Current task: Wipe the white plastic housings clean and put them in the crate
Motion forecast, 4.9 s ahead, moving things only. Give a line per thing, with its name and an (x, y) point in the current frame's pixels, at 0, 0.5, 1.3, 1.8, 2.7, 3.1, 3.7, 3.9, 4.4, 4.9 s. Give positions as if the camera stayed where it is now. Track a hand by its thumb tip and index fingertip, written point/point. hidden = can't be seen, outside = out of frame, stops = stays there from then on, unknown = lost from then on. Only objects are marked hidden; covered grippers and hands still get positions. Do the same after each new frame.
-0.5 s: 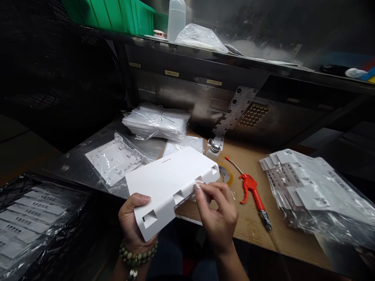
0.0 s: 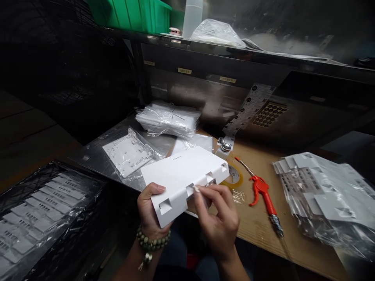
white plastic housing: (185, 180) (183, 180) (177, 181) (185, 182) (202, 182) (209, 187) (202, 196) (201, 196) (198, 192) (223, 196)
small white wipe: (196, 188) (172, 206) (282, 213) (244, 200) (179, 222) (311, 227) (298, 216) (295, 213) (287, 207) (295, 209)
left hand: (165, 185)/(163, 165) (166, 186)/(170, 166) (133, 168)/(151, 158) (137, 169)/(158, 159) (170, 166)/(197, 158) (147, 171)/(184, 166) (145, 175)/(181, 163) (147, 172)/(181, 159) (176, 178)/(182, 168) (190, 194)/(206, 195)
right hand: (201, 194)/(199, 188) (181, 209)/(177, 204) (285, 211)/(280, 210) (247, 209)/(249, 205) (188, 232)/(181, 227) (325, 229)/(316, 223) (263, 203)/(254, 198) (264, 202)/(252, 197) (290, 208)/(285, 204) (307, 208)/(288, 204)

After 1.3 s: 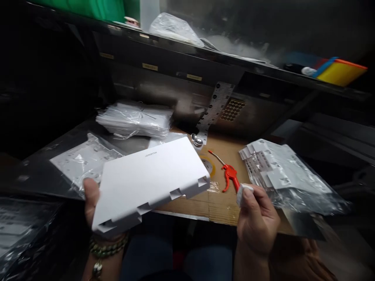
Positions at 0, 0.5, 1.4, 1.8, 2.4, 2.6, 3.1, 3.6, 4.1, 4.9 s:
white plastic housing: (151, 183) (159, 183) (174, 180) (179, 184) (176, 194) (175, 194) (175, 191) (196, 190) (210, 189) (187, 179)
small white wipe: (243, 194) (213, 189) (148, 228) (263, 200) (255, 193) (253, 191) (248, 187) (253, 188) (268, 200) (160, 217)
left hand: (93, 179)/(117, 164) (96, 179)/(125, 164) (138, 169)/(168, 157) (106, 180)/(151, 167) (108, 184)/(152, 164) (110, 180)/(152, 160) (150, 181)/(156, 170) (163, 195)/(178, 193) (133, 188)/(163, 169) (171, 170)/(185, 164)
right hand: (245, 191)/(241, 191) (217, 197)/(217, 193) (159, 235)/(149, 232) (271, 198)/(266, 196) (230, 188)/(224, 185) (230, 187)/(222, 185) (249, 188)/(246, 185) (260, 185)/(249, 185) (277, 195)/(264, 191) (171, 222)/(163, 217)

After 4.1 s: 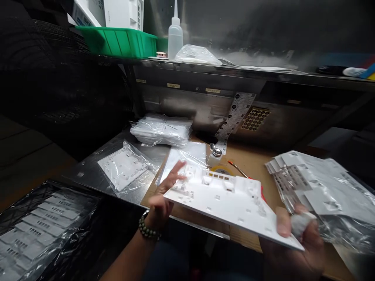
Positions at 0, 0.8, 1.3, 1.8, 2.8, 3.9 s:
white plastic housing: (229, 201) (204, 188) (204, 187) (190, 188) (186, 214) (208, 229)
small white wipe: (301, 223) (179, 222) (177, 223) (255, 208) (245, 184) (214, 188)
left hand: (158, 191)/(183, 176) (189, 178)/(203, 173) (191, 180)/(191, 166) (167, 177)/(182, 166) (157, 201)/(165, 178) (208, 218)/(201, 184)
right hand: (313, 219)/(296, 212) (189, 228)/(182, 221) (187, 228)/(180, 223) (258, 214)/(257, 210) (251, 190)/(249, 185) (222, 195)/(220, 189)

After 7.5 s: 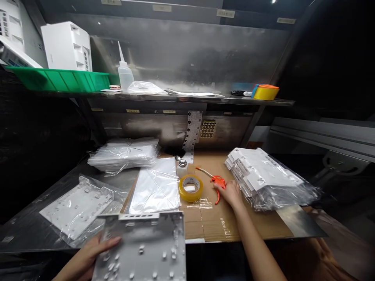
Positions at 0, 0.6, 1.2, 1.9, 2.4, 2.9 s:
white plastic housing: (144, 248) (226, 226) (242, 220) (221, 225) (138, 231) (139, 233)
clear plastic bag: hidden (157, 193) (157, 192) (157, 189) (158, 176) (155, 177)
left hand: (126, 231)/(130, 222) (176, 181)/(175, 174) (151, 192)/(154, 193) (150, 186)/(147, 185) (165, 194)/(158, 194) (151, 181)/(156, 178)
right hand: (214, 179)/(222, 182) (259, 229)/(242, 224) (276, 229)/(263, 222) (249, 226)/(243, 224) (174, 195)/(165, 200) (168, 197)/(163, 208)

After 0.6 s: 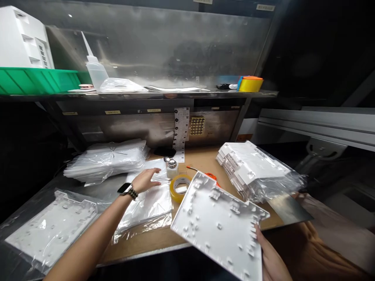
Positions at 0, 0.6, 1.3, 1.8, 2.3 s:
white plastic housing: (220, 225) (235, 216) (215, 224) (122, 247) (124, 249)
clear plastic bag: (146, 199) (146, 198) (145, 196) (145, 182) (143, 183)
left hand: (166, 184)/(165, 176) (140, 198)/(144, 199) (137, 193)/(135, 192) (154, 200)/(147, 200) (138, 187)/(143, 183)
right hand: (252, 224)/(235, 220) (267, 222)/(255, 216) (241, 223)/(236, 219) (162, 201)/(153, 207) (156, 204)/(152, 216)

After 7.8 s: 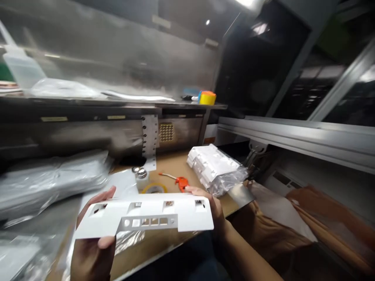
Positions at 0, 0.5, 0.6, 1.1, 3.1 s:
white plastic housing: (145, 215) (114, 245) (119, 242) (139, 237) (83, 265)
small white wipe: hidden (149, 199) (149, 199) (149, 199) (144, 211)
right hand: (194, 208)/(194, 194) (174, 217)/(167, 204) (176, 217)/(170, 202) (178, 220)/(174, 204) (152, 209)/(146, 207)

